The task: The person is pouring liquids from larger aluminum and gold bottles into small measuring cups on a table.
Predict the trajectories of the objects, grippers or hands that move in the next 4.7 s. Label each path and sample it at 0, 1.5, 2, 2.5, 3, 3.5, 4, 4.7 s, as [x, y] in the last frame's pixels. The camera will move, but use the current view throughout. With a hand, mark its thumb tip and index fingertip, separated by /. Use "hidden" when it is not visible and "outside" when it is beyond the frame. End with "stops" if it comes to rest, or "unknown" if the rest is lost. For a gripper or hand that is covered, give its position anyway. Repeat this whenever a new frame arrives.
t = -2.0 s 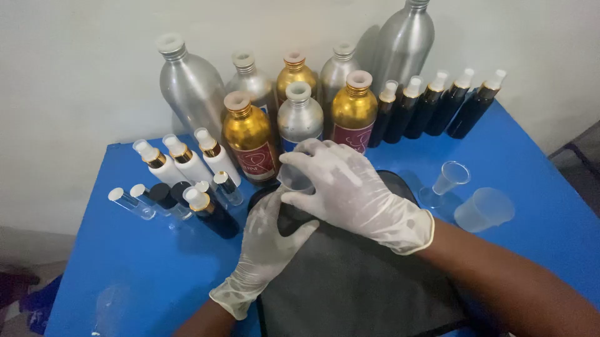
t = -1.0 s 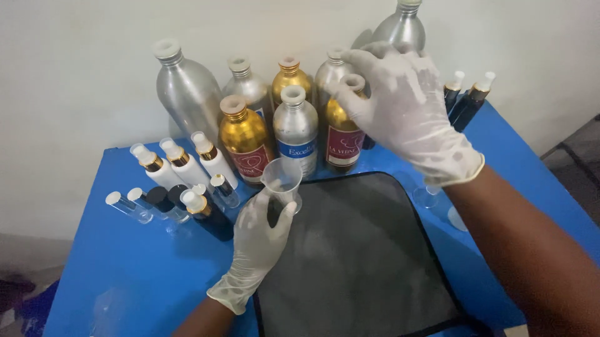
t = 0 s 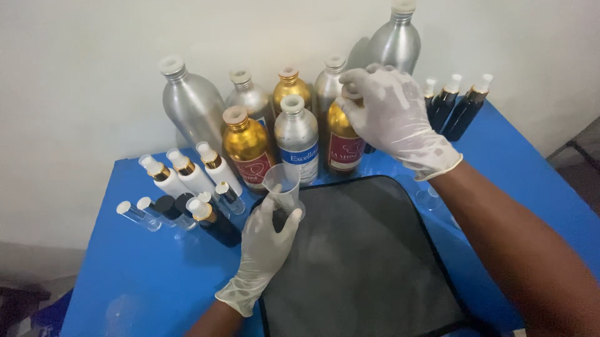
gold bottle with maroon label: [346, 137] [368, 174] [369, 168] [375, 170] stops
white bottle stopper with red ring: [351, 91] [373, 134] [370, 133] [372, 136] [377, 136] stops
left hand: [299, 214]/[276, 189] [300, 216]/[263, 177] [299, 235]/[275, 198] [385, 151]/[379, 108] [390, 141]/[370, 128] [396, 141]/[380, 109] [389, 141]/[383, 124] [388, 138]/[387, 120]
right hand: [340, 99]/[347, 81] [354, 194]/[388, 132] [350, 198]/[367, 148] stops

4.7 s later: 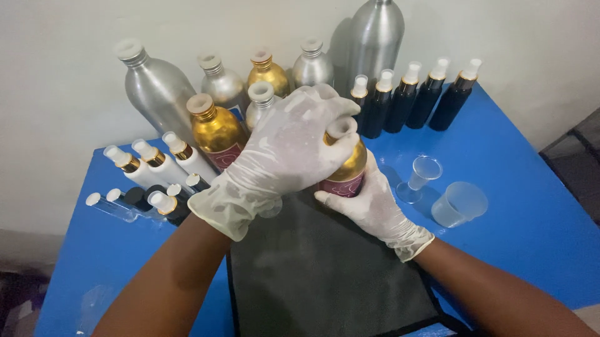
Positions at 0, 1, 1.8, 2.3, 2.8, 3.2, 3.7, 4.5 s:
gold bottle with maroon label: [348, 166] [337, 163] [339, 164] [336, 165] [328, 155] [315, 151] [315, 156] [307, 157]
white bottle stopper with red ring: [342, 126] [325, 265] [313, 283] stops
left hand: [349, 132]/[351, 111] [331, 282]/[319, 251] [271, 221]/[245, 189] [273, 208]/[258, 208] [275, 211]/[259, 202] stops
right hand: [319, 199]/[341, 144] [319, 196]/[342, 141] [319, 204]/[340, 144] [316, 200]/[338, 146] [309, 197]/[338, 127] [301, 187]/[323, 117] [312, 188]/[327, 122] [321, 181]/[317, 126]

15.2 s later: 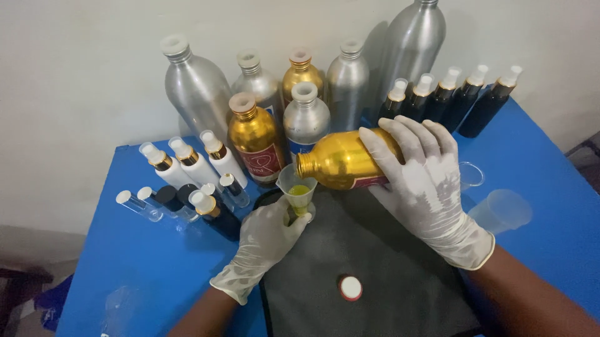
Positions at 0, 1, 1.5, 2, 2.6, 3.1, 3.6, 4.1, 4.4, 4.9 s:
gold bottle with maroon label: [351, 159] [350, 159] [350, 159] [351, 161] [351, 161] [351, 161] [352, 160] [354, 162] [364, 160] [376, 162]
right hand: [370, 180]/[363, 132] [369, 177]/[365, 132] [368, 179]/[364, 132] [368, 179]/[364, 133] [369, 178]/[365, 133] [371, 180]/[366, 134] [372, 179]/[366, 133] [370, 183]/[372, 129] [355, 196]/[381, 126] [353, 195]/[377, 141]

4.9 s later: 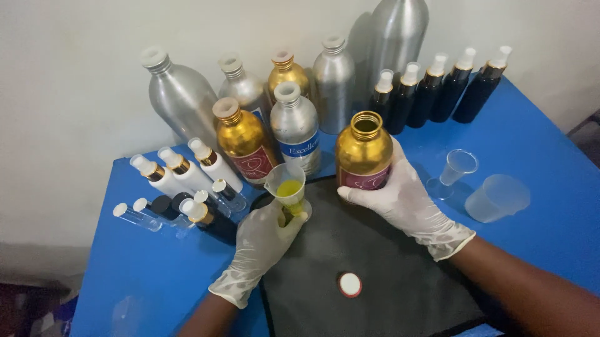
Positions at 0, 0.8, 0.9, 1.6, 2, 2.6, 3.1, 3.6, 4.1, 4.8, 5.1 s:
gold bottle with maroon label: [364, 157] [358, 168] stops
white bottle stopper with red ring: [350, 284] hidden hidden [375, 107] [367, 116] [368, 130] [369, 125] [375, 129] [372, 123] [368, 120] [367, 119]
left hand: [306, 215]/[287, 210] [304, 218]/[288, 212] [303, 218]/[286, 216] [304, 216]/[284, 216] [306, 217]/[282, 226] [305, 218]/[287, 213] stops
right hand: [342, 193]/[364, 136] [343, 307]/[329, 288] [360, 298]/[345, 284] [382, 127]/[401, 112] [372, 134]/[379, 122] [379, 133]/[353, 124] [377, 131]/[362, 115] [391, 139]/[373, 129] [384, 137]/[359, 127] [358, 133]/[394, 110] [374, 131]/[368, 107]

